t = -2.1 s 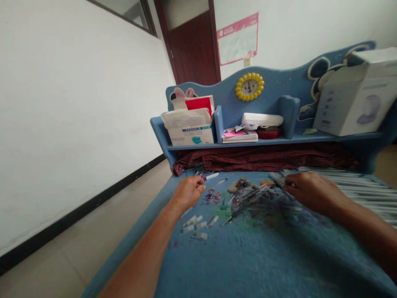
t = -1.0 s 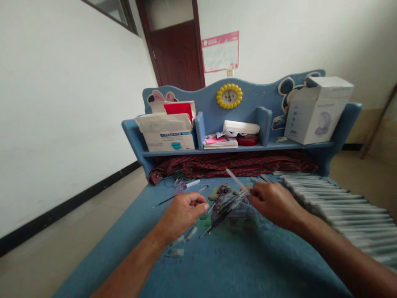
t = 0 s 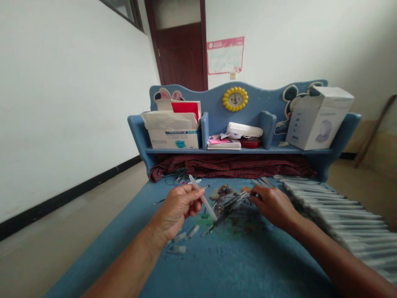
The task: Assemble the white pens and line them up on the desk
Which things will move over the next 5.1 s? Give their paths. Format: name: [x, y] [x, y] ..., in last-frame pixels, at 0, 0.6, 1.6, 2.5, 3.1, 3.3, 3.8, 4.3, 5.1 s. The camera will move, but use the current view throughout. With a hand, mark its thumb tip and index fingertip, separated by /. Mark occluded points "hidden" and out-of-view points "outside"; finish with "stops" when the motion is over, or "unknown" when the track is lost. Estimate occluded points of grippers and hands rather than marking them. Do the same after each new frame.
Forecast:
translucent white pen barrel: [203, 198] [197, 196] [182, 186] [189, 190] [191, 190] [191, 191] [195, 192] [194, 188] [195, 192]
thin black ink refill: hidden hidden [207, 195] [201, 206] [206, 199] [203, 204] [203, 200] hidden hidden
left hand: [206, 192]/[204, 197] [200, 189]/[198, 195] [181, 178]/[180, 185] [189, 184]/[189, 191] [190, 185]/[190, 191] [191, 185]/[192, 192] [194, 186]/[196, 191] [190, 183]/[192, 188] [193, 185]/[194, 190]
right hand: [253, 196]/[249, 197] [229, 206]/[227, 210] [213, 193]/[212, 197] [210, 214]/[203, 215] [215, 207]/[209, 205] [212, 213]/[207, 217] [210, 204]/[206, 202] [252, 187]/[252, 190] [229, 198]/[225, 202]

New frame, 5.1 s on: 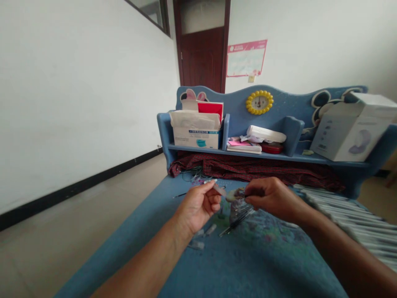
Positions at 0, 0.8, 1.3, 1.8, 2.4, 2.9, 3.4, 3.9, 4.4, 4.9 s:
right hand: [251, 199]/[246, 203] [232, 205]/[230, 205] [231, 205]/[231, 207] [231, 205]/[233, 206] [229, 199]/[231, 201] [229, 203]/[231, 212] [232, 196]/[229, 215] [231, 200]/[233, 216] [231, 197]/[231, 212] [230, 200]/[233, 208]

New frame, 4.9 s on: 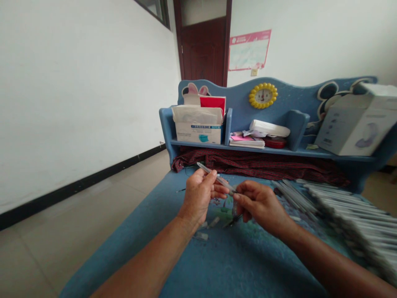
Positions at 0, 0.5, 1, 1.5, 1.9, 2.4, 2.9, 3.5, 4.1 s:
translucent white pen barrel: [216, 177] [216, 177] [217, 177] [219, 174] [223, 176] [251, 180] [265, 192] [258, 206] [247, 214]
left hand: [219, 171]/[217, 176] [219, 172]/[218, 176] [220, 171]/[218, 175] [223, 170]/[221, 173] [233, 176]/[230, 181] [228, 208]/[227, 212] [227, 216]/[226, 221] [222, 209]/[225, 209] [228, 189]/[227, 186]
right hand: [233, 193]/[236, 201] [233, 191]/[233, 201] [232, 192]/[235, 201] [234, 190]/[236, 201] [231, 193]/[234, 204] [258, 195]/[256, 203] [276, 211]/[277, 221] [270, 225]/[272, 237] [262, 240]/[270, 251]

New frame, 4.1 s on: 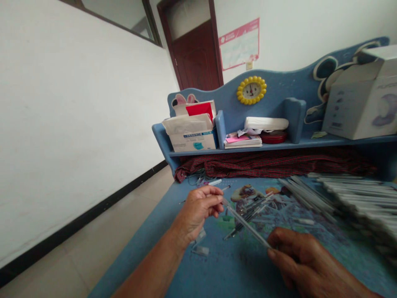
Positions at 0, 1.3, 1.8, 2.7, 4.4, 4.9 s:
translucent white pen barrel: [246, 224] [250, 224] [255, 225] [254, 222] [353, 197] hidden
small translucent pen cap: [222, 199] [228, 206] [240, 215] [241, 214] hidden hidden
left hand: [223, 198]/[223, 195] [231, 203]/[231, 204] [242, 210]/[238, 215] [243, 206]/[240, 215] [243, 204]/[242, 209] [235, 206]/[236, 210]
right hand: [263, 254]/[275, 267] [271, 247]/[282, 263] [273, 243]/[280, 260] [271, 241]/[266, 243] [336, 198]/[335, 205] [295, 185]/[295, 185]

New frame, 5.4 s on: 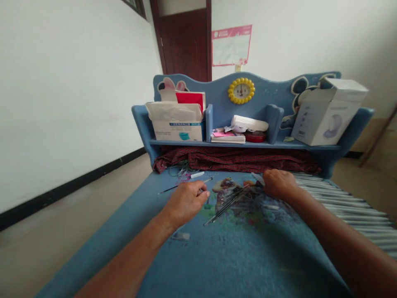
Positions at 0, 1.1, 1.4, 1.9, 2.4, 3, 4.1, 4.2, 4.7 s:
translucent white pen barrel: [258, 178] [236, 199] [219, 202] [209, 196] [205, 192] [198, 186] [201, 187] [203, 187] [200, 177]
thin black ink refill: hidden hidden hidden hidden hidden [229, 215] [226, 203] [225, 202] [208, 179]
left hand: [210, 195]/[209, 198] [222, 202]/[224, 203] [221, 191]/[219, 196] [207, 177]/[205, 186] [203, 176]/[202, 184] [197, 174]/[196, 181] [196, 176]/[195, 180] [197, 176]/[196, 181] [192, 174]/[196, 176]
right hand: [265, 183]/[266, 183] [237, 205]/[236, 202] [225, 206]/[223, 213] [238, 206]/[237, 213] [236, 209]/[235, 212] [247, 217]/[246, 225] [244, 208]/[245, 216] [242, 206]/[241, 213] [214, 179]/[215, 180]

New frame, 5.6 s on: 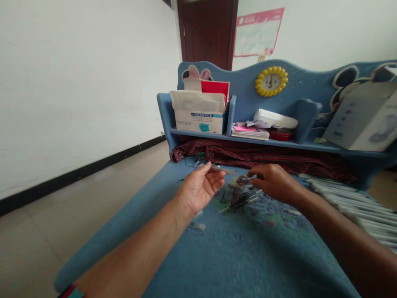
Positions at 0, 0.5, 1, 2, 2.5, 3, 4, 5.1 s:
translucent white pen barrel: [220, 169] [222, 171] [232, 179] [240, 186] [240, 186] [240, 185] [236, 181] [232, 179]
small pen end plug: hidden hidden [262, 191] [258, 198] [258, 197] [258, 197] [260, 200] hidden
left hand: [212, 165]/[217, 169] [211, 164]/[217, 168] [218, 168]/[224, 173] [229, 173]/[235, 180] [230, 174]/[235, 179] [229, 172]/[233, 178] [231, 171]/[233, 177] [228, 168]/[230, 174]
right hand: [251, 180]/[247, 182] [254, 184]/[252, 188] [267, 193]/[266, 196] [259, 198]/[264, 203] [258, 196]/[263, 203] [258, 196]/[263, 203] [261, 200]/[260, 202] [257, 226]/[255, 233]

